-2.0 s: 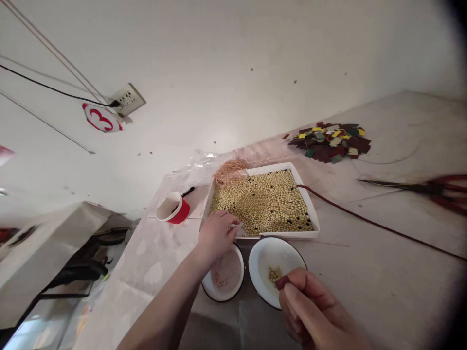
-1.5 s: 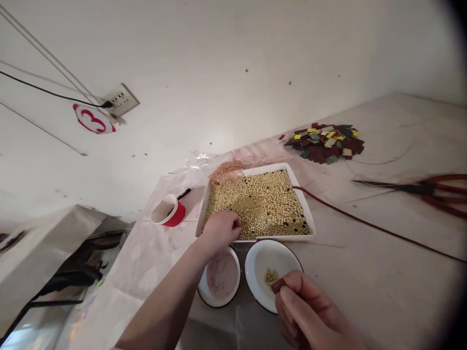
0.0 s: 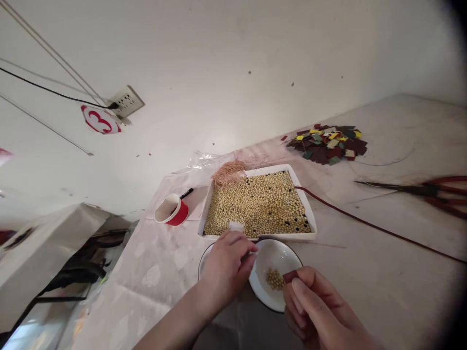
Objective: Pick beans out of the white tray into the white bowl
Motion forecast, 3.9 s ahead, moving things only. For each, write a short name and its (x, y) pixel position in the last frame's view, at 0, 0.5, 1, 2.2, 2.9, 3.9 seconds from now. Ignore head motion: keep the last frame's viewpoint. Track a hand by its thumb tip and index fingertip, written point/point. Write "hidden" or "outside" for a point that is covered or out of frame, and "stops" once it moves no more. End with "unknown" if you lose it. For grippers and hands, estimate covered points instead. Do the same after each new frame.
small dark red flat piece: (290, 276) (284, 278) (282, 277) (278, 283) stops
left hand: (253, 255)/(258, 254) (238, 227)/(239, 225) (242, 222)/(240, 224) (254, 279)/(265, 287) (239, 230)/(242, 231) (235, 226)/(238, 229)
right hand: (290, 276)/(289, 294) (283, 275)/(285, 297) (278, 273)/(285, 295) (280, 281)/(288, 307) (278, 280)/(287, 307) (279, 278)/(286, 302)

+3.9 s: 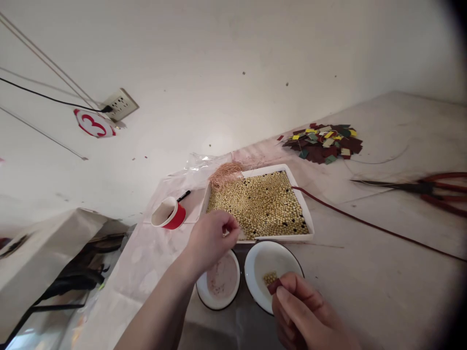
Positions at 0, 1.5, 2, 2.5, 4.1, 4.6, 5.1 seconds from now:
small dark red flat piece: (274, 286) (280, 288) (278, 287) (275, 286) hidden hidden (289, 280)
left hand: (233, 229)/(235, 232) (253, 267)/(260, 266) (226, 228)/(223, 222) (226, 224)/(227, 229) (252, 288)/(264, 294) (233, 235)/(239, 232) (241, 232)/(238, 227)

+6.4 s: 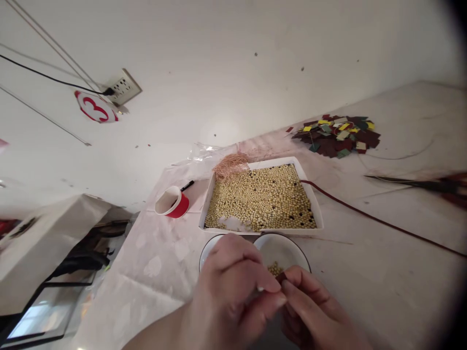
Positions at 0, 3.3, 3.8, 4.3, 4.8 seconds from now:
small dark red flat piece: (281, 278) hidden (250, 318) outside outside
left hand: (274, 283)/(274, 285) (257, 258)/(264, 264) outside/(260, 313) outside outside

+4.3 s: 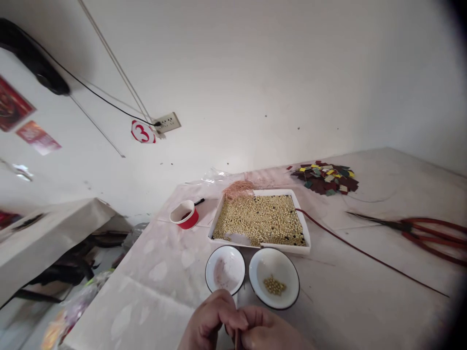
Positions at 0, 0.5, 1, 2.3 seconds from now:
small dark red flat piece: (238, 335) outside outside hidden
left hand: outside/(242, 332) outside outside outside
right hand: outside/(244, 342) outside outside (289, 290)/(291, 287)

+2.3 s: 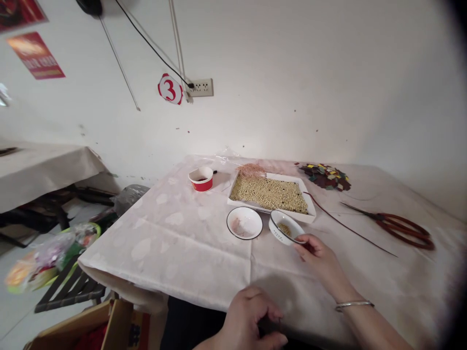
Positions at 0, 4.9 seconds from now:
white enamel bowl with beans: (287, 228) (279, 211)
right hand: (293, 241)/(293, 241) (290, 208)/(285, 210)

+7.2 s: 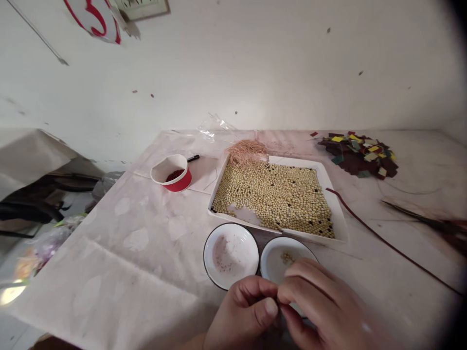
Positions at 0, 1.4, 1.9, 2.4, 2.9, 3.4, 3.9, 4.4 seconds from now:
yellow bean: hidden hidden hidden (295, 231) (282, 300) (296, 274) hidden hidden
right hand: (287, 300)/(286, 311) (304, 222)/(296, 222) (287, 217)/(292, 219) (300, 233)/(300, 240) (293, 300)/(289, 308) (303, 275)/(301, 285) (310, 222)/(302, 219) (292, 215)/(297, 219)

